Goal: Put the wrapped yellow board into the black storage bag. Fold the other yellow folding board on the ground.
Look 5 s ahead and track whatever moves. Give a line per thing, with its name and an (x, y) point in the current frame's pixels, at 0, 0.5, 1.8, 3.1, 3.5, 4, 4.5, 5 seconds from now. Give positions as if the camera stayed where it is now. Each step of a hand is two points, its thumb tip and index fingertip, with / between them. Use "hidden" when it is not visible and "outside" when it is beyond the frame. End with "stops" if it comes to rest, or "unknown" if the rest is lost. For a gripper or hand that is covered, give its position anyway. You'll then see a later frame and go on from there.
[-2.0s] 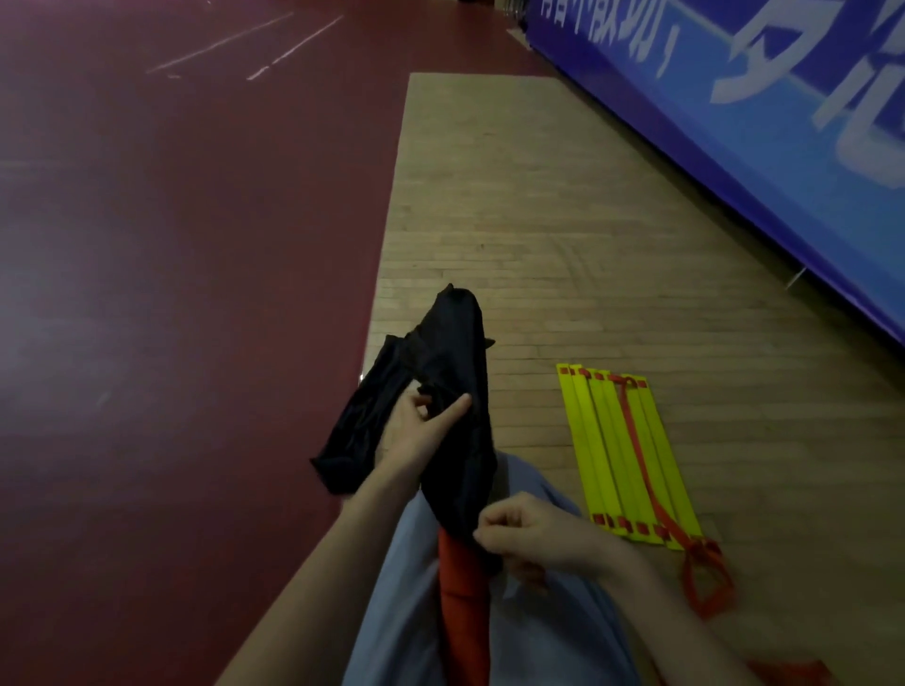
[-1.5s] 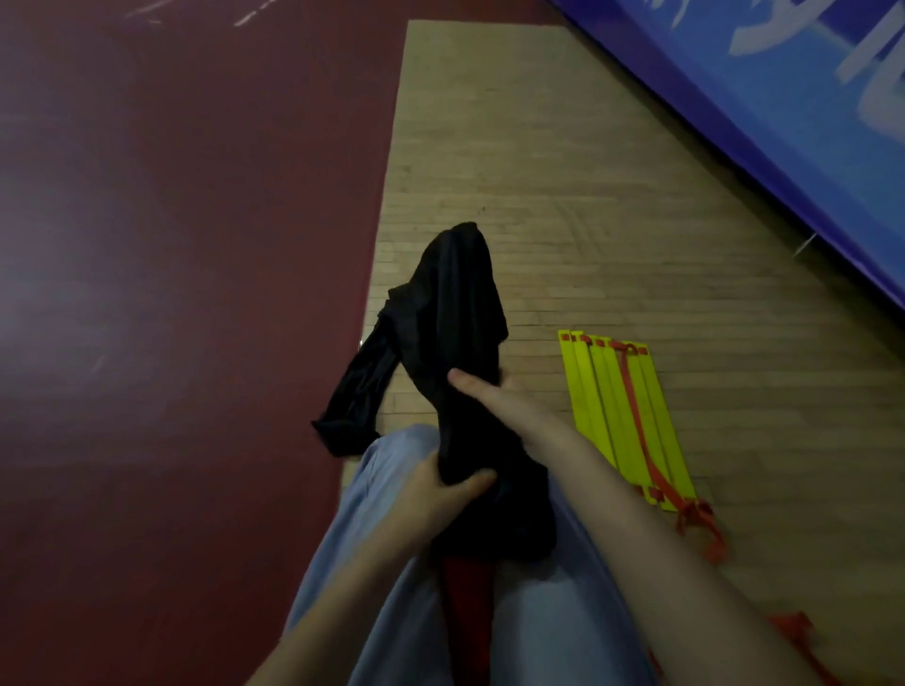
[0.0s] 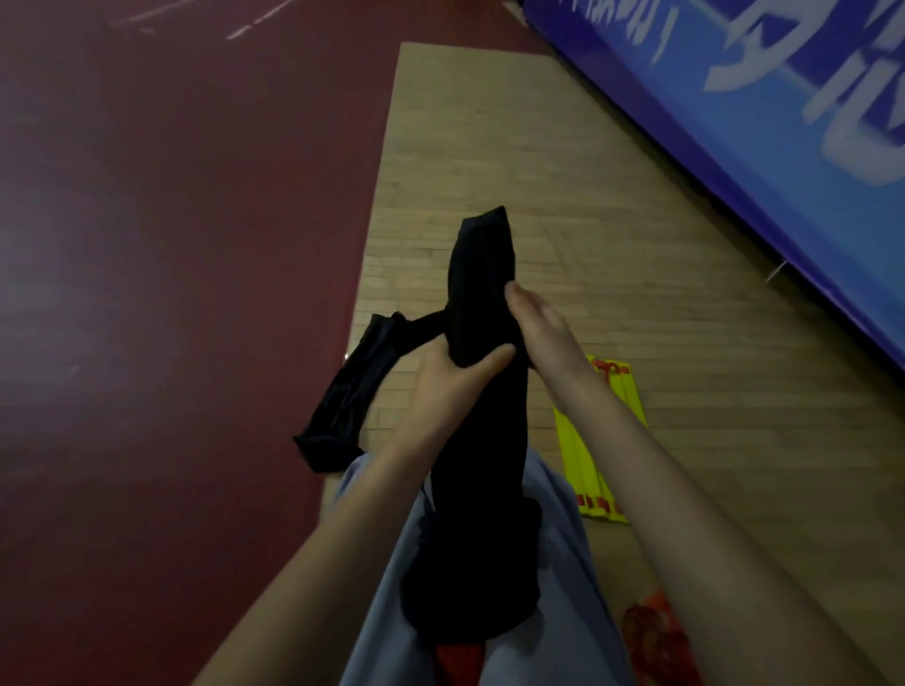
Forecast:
black storage bag: (481, 424) (476, 428) (448, 352) (408, 404) stops
yellow slatted folding board: (594, 446) (594, 446) (594, 446) (594, 446) (594, 446) (594, 446) (585, 428) (567, 419)
left hand: (507, 347)/(493, 332) (494, 431)/(485, 419) (474, 298)/(473, 296) (409, 422)/(383, 427) (420, 418)/(409, 421) (483, 422)/(483, 423) (496, 431)/(500, 434) (494, 410)/(494, 417)
right hand: (504, 283)/(486, 288) (494, 331)/(470, 331) (431, 442)/(444, 414) (412, 400)/(428, 416) (456, 404)/(456, 415) (555, 454)/(574, 456) (543, 440)/(553, 449) (531, 420)/(525, 434)

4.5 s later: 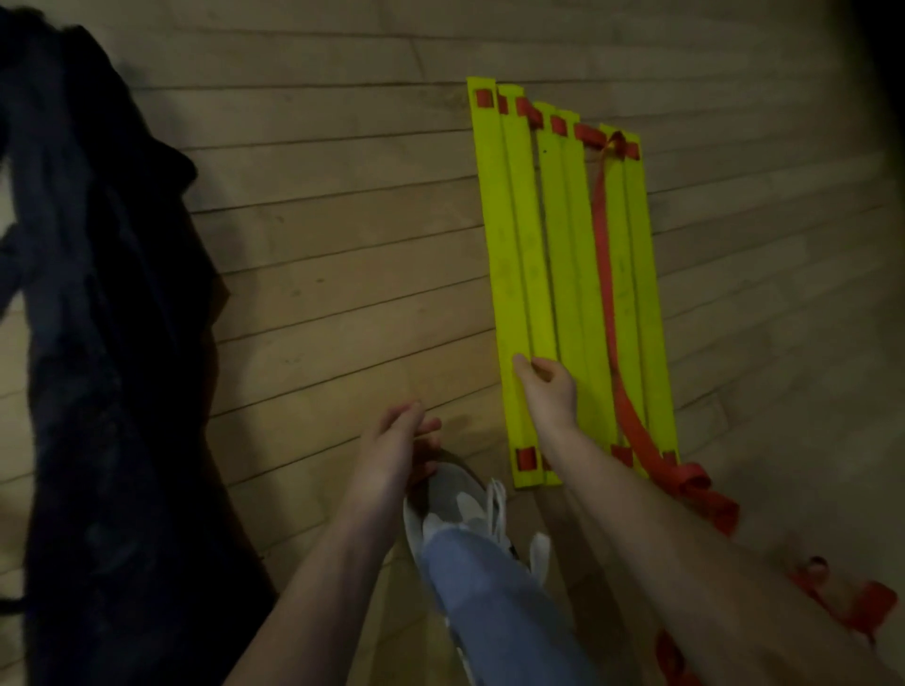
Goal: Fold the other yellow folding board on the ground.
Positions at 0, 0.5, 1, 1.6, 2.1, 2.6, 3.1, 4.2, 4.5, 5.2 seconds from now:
yellow slatted folding board: (568, 290) (539, 280) (467, 239) (368, 321) (364, 305) (391, 291) (384, 285) (384, 298) (379, 306) (365, 301)
left hand: (419, 402)/(429, 402) (403, 338)/(398, 336) (280, 342)/(299, 338) (264, 388)/(256, 410) (290, 381)/(248, 396) (286, 376)/(306, 390) (292, 359)/(307, 393) (349, 373)/(357, 376) (347, 391)/(333, 394) (312, 322)/(322, 357)
right hand: (512, 354)/(525, 361) (486, 320)/(469, 346) (380, 267)/(377, 269) (358, 374)/(350, 371) (416, 359)/(414, 311) (426, 342)/(421, 305) (409, 331)/(416, 304) (363, 372)/(334, 375) (383, 363)/(343, 371) (356, 332)/(339, 325)

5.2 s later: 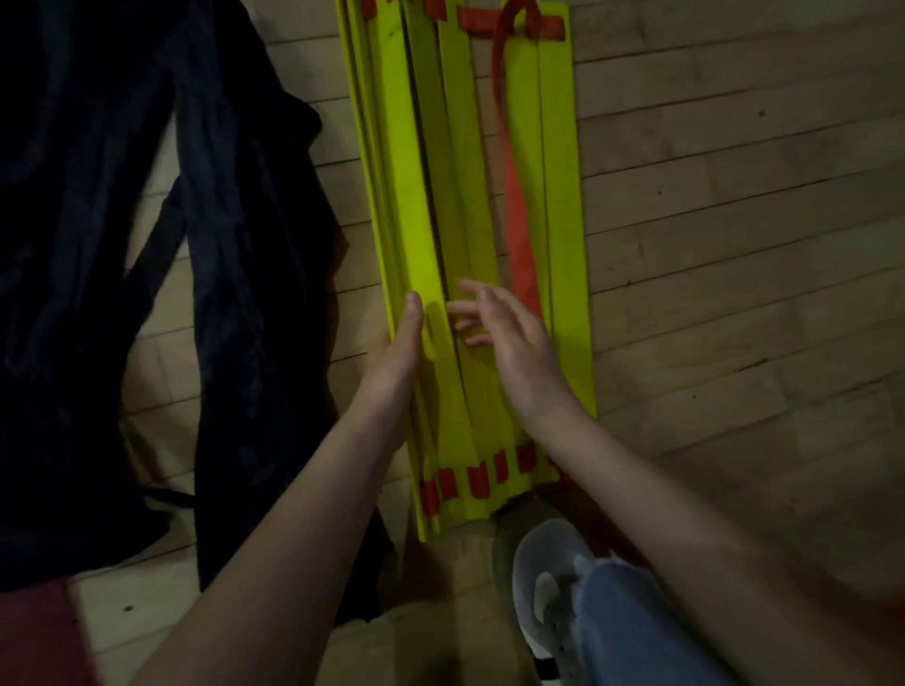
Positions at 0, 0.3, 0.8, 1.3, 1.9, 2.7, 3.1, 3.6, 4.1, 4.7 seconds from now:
yellow slatted folding board: (474, 255) (459, 254) (452, 269) (455, 270) (449, 268) (434, 264) (424, 275) (418, 270) (403, 259) (397, 277)
long red strap: (523, 269) (523, 269) (532, 290) (697, 282) (638, 281) stops
left hand: (427, 272)/(430, 310) (473, 278)/(454, 318) (433, 339)/(426, 343) (430, 343)/(420, 352) (433, 331)/(427, 333) (430, 381)/(419, 362) (432, 370)/(425, 354) (460, 338)/(426, 352) (445, 324)/(446, 323) (470, 364)/(464, 344)
right hand: (471, 284)/(452, 277) (485, 295)/(450, 282) (488, 337)/(490, 306) (633, 288)/(680, 278) (502, 311)/(502, 298) (486, 304)/(461, 314) (470, 324)/(450, 336) (499, 304)/(465, 335) (509, 292)/(472, 303) (466, 302)/(431, 316)

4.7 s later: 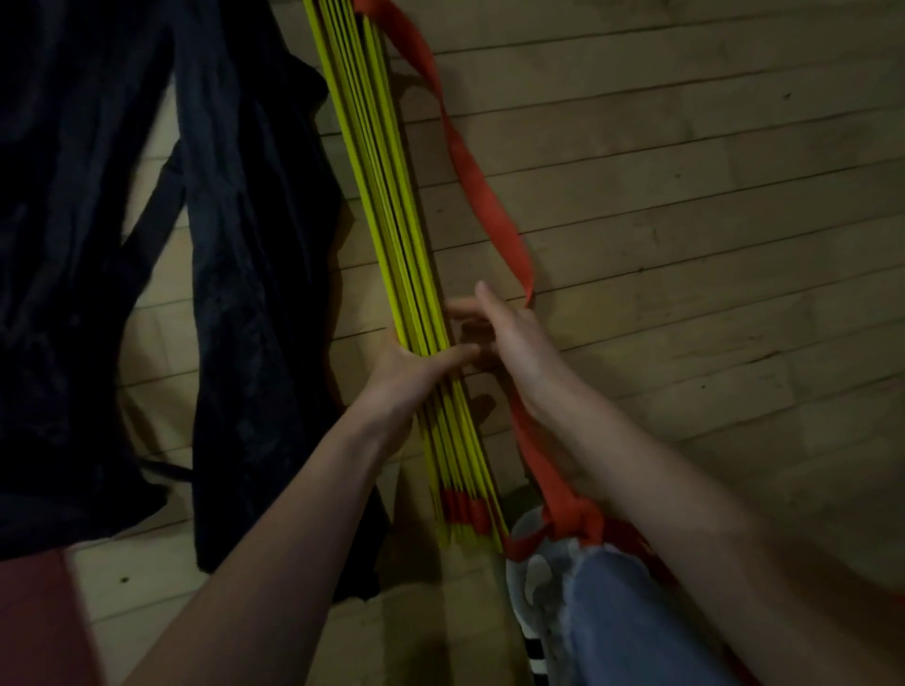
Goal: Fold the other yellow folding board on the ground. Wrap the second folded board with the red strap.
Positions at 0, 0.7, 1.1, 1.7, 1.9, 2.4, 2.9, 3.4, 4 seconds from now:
long red strap: (523, 283) (523, 283) (523, 283) hidden hidden hidden hidden (577, 598) outside
left hand: (476, 347)/(471, 327) (441, 558)/(331, 368) unknown
right hand: (474, 283)/(438, 297) (228, 368)/(270, 281) unknown

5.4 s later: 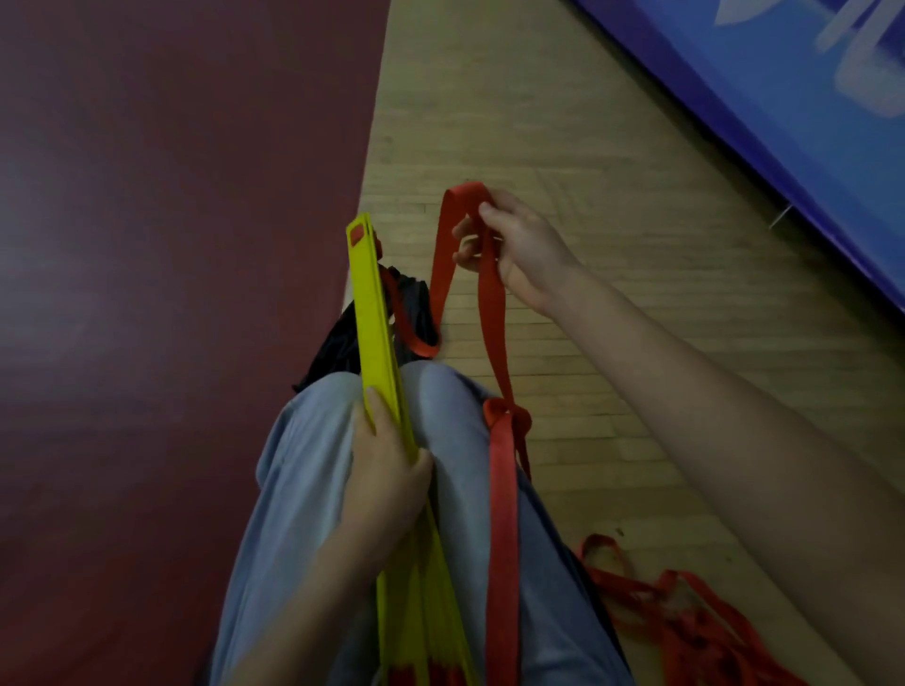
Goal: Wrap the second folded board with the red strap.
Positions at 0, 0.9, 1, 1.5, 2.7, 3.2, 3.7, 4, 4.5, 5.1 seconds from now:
yellow slatted folding board: (393, 453) (405, 467) stops
long red strap: (491, 290) (506, 397) (514, 405) (523, 359) (546, 365) (546, 370) (556, 422) (551, 375) (570, 368) (565, 365)
left hand: (414, 435)/(373, 380) (417, 373)/(425, 381) (412, 358)/(403, 410) (504, 358)/(499, 358) (510, 334)/(491, 358) (519, 355)/(500, 326) (394, 305)/(356, 254) (525, 358)/(517, 362) (572, 384)/(565, 342) (563, 377)/(544, 325)
right hand: (475, 209)/(456, 198) (508, 435)/(492, 414) (524, 427)/(520, 428) (510, 372)/(514, 382) (535, 394)/(531, 407) (533, 390)/(545, 402) (560, 431)/(568, 443) (534, 374)/(537, 391) (540, 377)/(550, 394) (539, 380)/(540, 397)

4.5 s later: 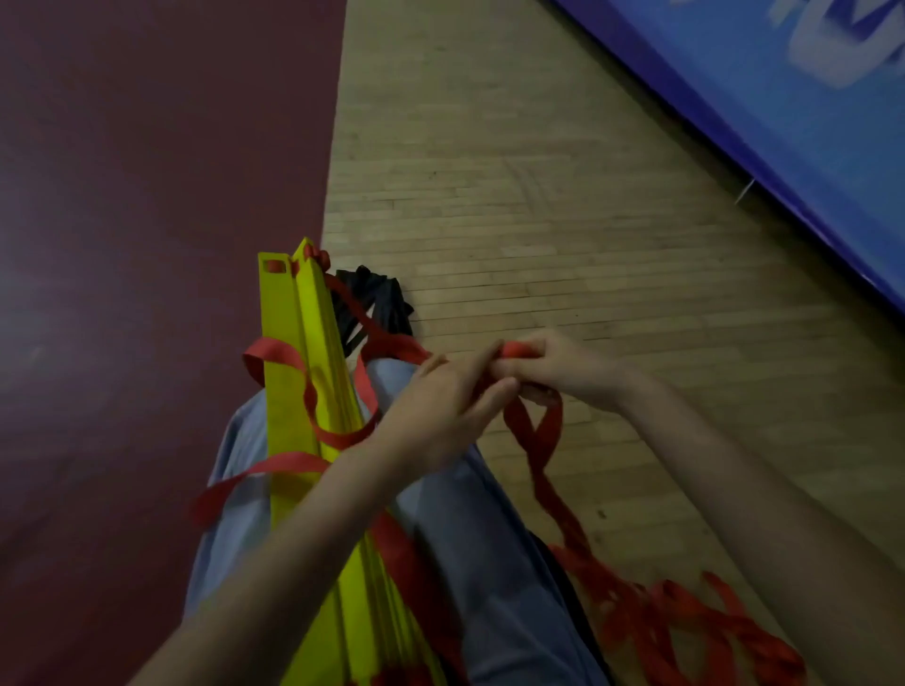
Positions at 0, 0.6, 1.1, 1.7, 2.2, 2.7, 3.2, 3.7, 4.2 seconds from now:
long red strap: (516, 361) (511, 358) (513, 412) (491, 407) (491, 409) (502, 424) (485, 413) (537, 391) (537, 365)
left hand: (516, 377)/(510, 335) (507, 371)/(489, 319) (286, 300)/(256, 253) (453, 357)/(439, 318) (376, 301)/(353, 266) (380, 307)/(353, 254) (261, 246)/(253, 262) (400, 255)/(411, 288) (548, 379)/(531, 378)
right hand: (487, 371)/(497, 388) (486, 375)/(490, 391) (528, 423)/(535, 436) (486, 419)/(488, 427) (485, 406)/(493, 424) (508, 424)/(518, 441) (534, 452)/(533, 458) (542, 408)/(541, 417) (533, 358)/(533, 380)

